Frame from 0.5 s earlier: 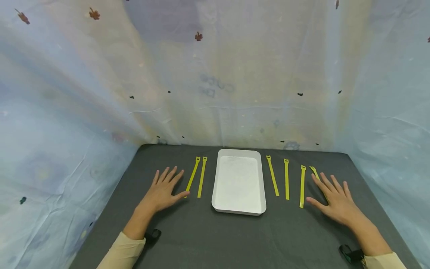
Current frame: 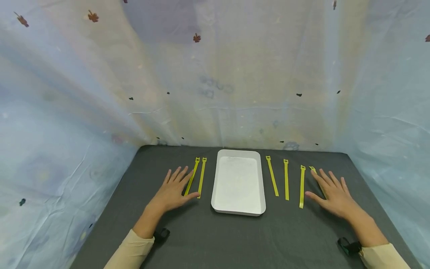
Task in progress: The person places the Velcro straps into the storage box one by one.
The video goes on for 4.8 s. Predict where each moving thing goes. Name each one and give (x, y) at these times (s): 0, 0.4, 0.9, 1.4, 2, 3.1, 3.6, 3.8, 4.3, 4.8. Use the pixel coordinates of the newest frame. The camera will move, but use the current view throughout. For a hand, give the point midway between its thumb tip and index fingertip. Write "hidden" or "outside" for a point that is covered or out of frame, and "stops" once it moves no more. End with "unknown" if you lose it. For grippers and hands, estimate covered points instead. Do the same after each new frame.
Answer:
left hand: (193, 183) (203, 184) (213, 188) (220, 191) stops
right hand: (308, 182) (307, 177) (306, 174) (306, 172) (307, 170) (313, 170) stops

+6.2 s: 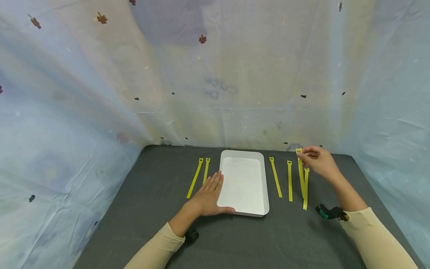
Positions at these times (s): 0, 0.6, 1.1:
yellow Velcro strap: (301, 174) (285, 171) (261, 170)
right hand: (297, 155) (286, 151) (268, 152)

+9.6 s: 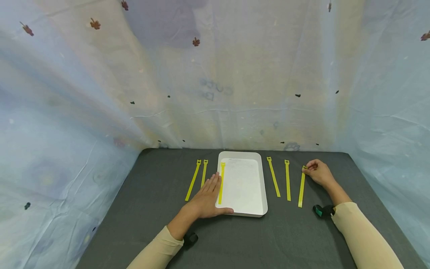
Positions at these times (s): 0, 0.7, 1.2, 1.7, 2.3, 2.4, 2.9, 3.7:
yellow Velcro strap: (302, 187) (303, 184) (304, 180) (301, 176) (294, 166) (292, 165) (281, 163) (258, 168)
right hand: (304, 170) (301, 164) (303, 158) (301, 154) (293, 147) (292, 146) (281, 145) (261, 150)

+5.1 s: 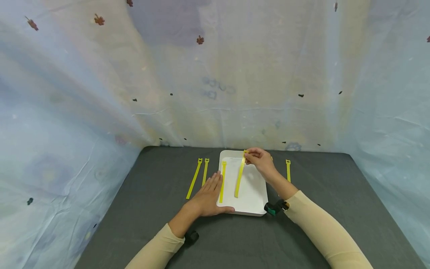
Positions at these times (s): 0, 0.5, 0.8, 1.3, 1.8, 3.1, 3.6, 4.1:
yellow Velcro strap: (241, 174) (236, 178) (234, 179) (231, 181) stops
right hand: (242, 154) (238, 156) (234, 159) (230, 161) (228, 161) (229, 163) stops

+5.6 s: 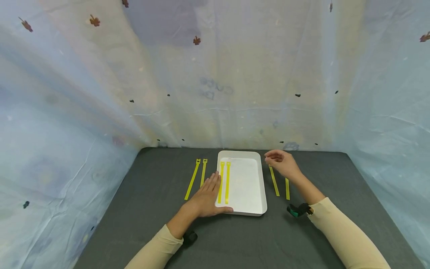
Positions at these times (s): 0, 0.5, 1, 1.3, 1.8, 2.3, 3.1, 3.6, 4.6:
right hand: (264, 158) (276, 156) (285, 157) (286, 157) (287, 160) (285, 162) (286, 163) (285, 162) (286, 158)

